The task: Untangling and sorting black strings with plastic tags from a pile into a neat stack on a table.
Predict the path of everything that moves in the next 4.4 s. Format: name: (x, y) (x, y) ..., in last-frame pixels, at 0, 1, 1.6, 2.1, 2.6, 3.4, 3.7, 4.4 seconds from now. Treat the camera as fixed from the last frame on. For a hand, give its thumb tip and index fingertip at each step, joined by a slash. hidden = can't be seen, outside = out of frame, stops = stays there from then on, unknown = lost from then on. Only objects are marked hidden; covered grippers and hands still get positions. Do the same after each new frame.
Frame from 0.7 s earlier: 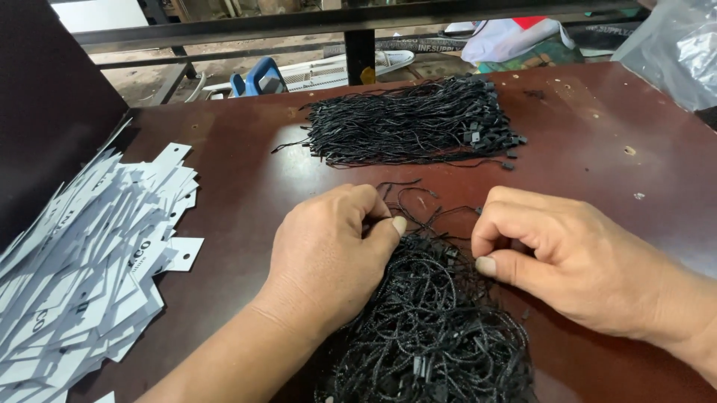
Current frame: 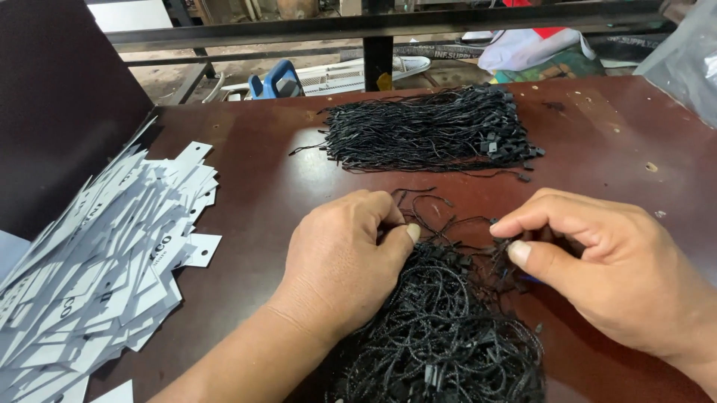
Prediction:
black string with plastic tag: (491, 241) (529, 216) (527, 224) (518, 239) (533, 234) (509, 209) (526, 170) (501, 156)
left hand: (410, 230)/(390, 243) (540, 249)/(515, 171) (513, 224)/(517, 250) (499, 229)/(499, 267) (449, 203)/(425, 184) (496, 244)/(509, 248) (511, 219)/(498, 236) (506, 137)/(502, 177)
right hand: (516, 246)/(497, 240) (524, 198)/(519, 206) (526, 218)/(488, 198) (519, 230)/(521, 231) (569, 193)/(550, 209) (530, 197)/(512, 197) (584, 153)/(568, 154) (514, 182)/(500, 191)

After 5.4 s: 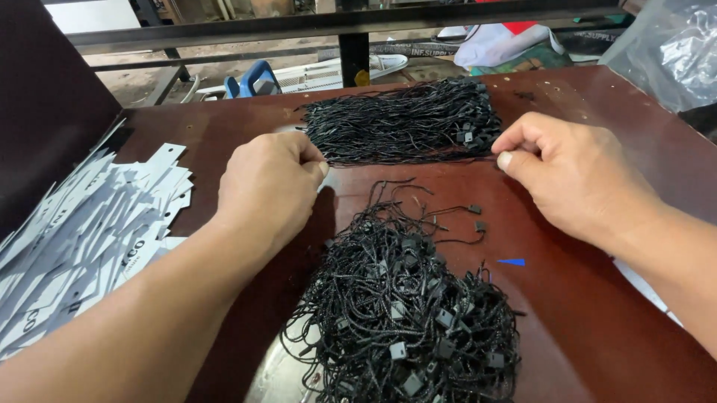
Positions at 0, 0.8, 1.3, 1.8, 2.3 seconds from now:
black string with plastic tag: (453, 209) (453, 209) (451, 206) (464, 211) (474, 201)
left hand: (314, 167)/(321, 176) (330, 161)/(331, 166) (295, 158)/(302, 139) (344, 166)/(360, 162) (391, 174)/(394, 164)
right hand: (509, 155)/(498, 162) (493, 149)/(504, 161) (479, 204)/(471, 204) (495, 198)/(498, 209) (501, 180)/(493, 171)

